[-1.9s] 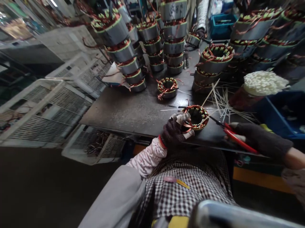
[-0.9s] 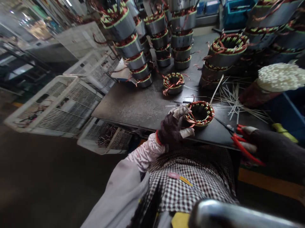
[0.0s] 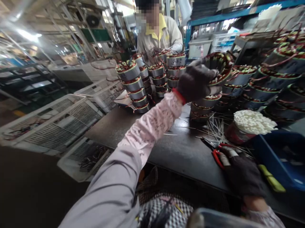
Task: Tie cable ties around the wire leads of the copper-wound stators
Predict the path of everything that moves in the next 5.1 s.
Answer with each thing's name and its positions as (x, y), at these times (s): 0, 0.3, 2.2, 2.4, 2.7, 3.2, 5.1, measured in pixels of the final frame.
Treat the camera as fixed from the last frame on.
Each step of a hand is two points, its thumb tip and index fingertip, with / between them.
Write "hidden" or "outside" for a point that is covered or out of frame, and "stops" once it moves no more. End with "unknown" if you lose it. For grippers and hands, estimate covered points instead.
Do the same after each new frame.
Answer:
copper-wound stator: (217, 68) (214, 82) (210, 86) stops
copper-wound stator: hidden hidden (187, 139) (185, 140) (183, 142) (183, 143) (183, 146)
red-handled scissors: (217, 153) (218, 152) (226, 157) stops
white cable tie: hidden hidden hidden hidden (195, 165) (189, 157) (196, 146)
white cable tie: hidden hidden hidden hidden (222, 176) (236, 200) (210, 178)
left hand: (223, 88)/(214, 79) (203, 94)/(194, 92) (185, 146)/(186, 136) (187, 146)/(189, 142) (182, 149)/(185, 142) (184, 149)/(185, 143) (192, 155)/(190, 154)
right hand: (219, 153)/(219, 148) (222, 153)/(221, 148) (262, 139)/(256, 133) unknown

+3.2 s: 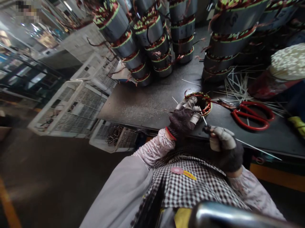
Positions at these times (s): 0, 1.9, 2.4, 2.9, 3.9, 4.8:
copper-wound stator: (198, 105) (201, 109) (205, 108) (203, 108) stops
white cable tie: (204, 120) (212, 107) (211, 103) (210, 98) (217, 91) (216, 91)
white cable tie: (259, 150) (229, 135) (221, 154) (214, 135) hidden hidden
left hand: (198, 112)/(198, 107) (208, 117)/(205, 117) (195, 117)/(203, 114) (195, 115)/(198, 118) (204, 117)/(206, 112) (203, 113)/(201, 105)
right hand: (208, 137)/(205, 131) (233, 133)/(233, 126) (224, 144)/(220, 138) (208, 116)/(205, 113) unknown

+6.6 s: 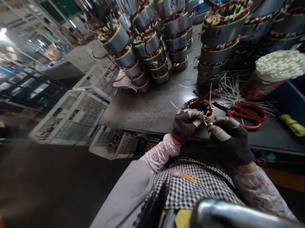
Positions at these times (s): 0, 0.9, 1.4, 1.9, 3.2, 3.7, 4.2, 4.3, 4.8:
white cable tie: (211, 94) (215, 92) (214, 92) (213, 92) (209, 87) stops
white cable tie: (206, 124) (207, 117) hidden hidden hidden hidden hidden hidden hidden
white cable tie: hidden hidden hidden hidden (206, 132) (202, 124) (203, 123) (203, 122) hidden
left hand: (202, 117)/(202, 116) (202, 118)/(204, 114) (206, 123)/(203, 120) (206, 117)/(205, 109) (197, 114)/(199, 105) (198, 115)/(199, 106) (202, 120)/(203, 118) stops
right hand: (208, 127)/(211, 125) (212, 120)/(214, 122) (202, 97)/(206, 100) (285, 81)/(289, 81) (211, 154)/(210, 148) (208, 144)/(203, 137) (204, 127)/(206, 123) (203, 125)/(205, 121) (203, 124)/(201, 122)

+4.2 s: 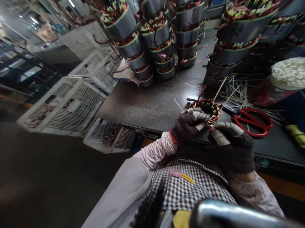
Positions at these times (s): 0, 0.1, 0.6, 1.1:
white cable tie: (220, 89) (220, 89) (220, 89) (226, 94)
right hand: (210, 130)/(212, 126) (209, 128)/(211, 124) (210, 127)/(209, 125) (219, 113)/(222, 115)

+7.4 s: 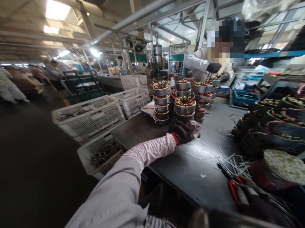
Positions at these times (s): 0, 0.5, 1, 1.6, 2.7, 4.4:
copper-wound stator: (185, 105) (189, 107) (195, 165) (201, 167) (205, 170) (204, 169)
red-handled scissors: hidden (236, 187) (237, 188) hidden (243, 190) (243, 190)
left hand: (198, 135)/(199, 129) (196, 112)/(191, 109) (199, 179)/(202, 169) (201, 183)/(201, 172) (202, 180)/(206, 174) (210, 187)/(210, 176)

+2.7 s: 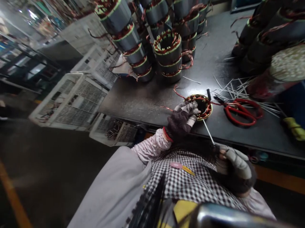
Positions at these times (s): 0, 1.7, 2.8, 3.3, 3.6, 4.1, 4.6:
white cable tie: (209, 132) hidden (235, 104) (242, 100) (244, 92) stops
left hand: (196, 116)/(199, 110) (204, 120)/(204, 110) (191, 120)/(201, 122) (202, 119)/(203, 117) (205, 114)/(206, 111) (206, 112)/(205, 108) (207, 116)/(208, 112)

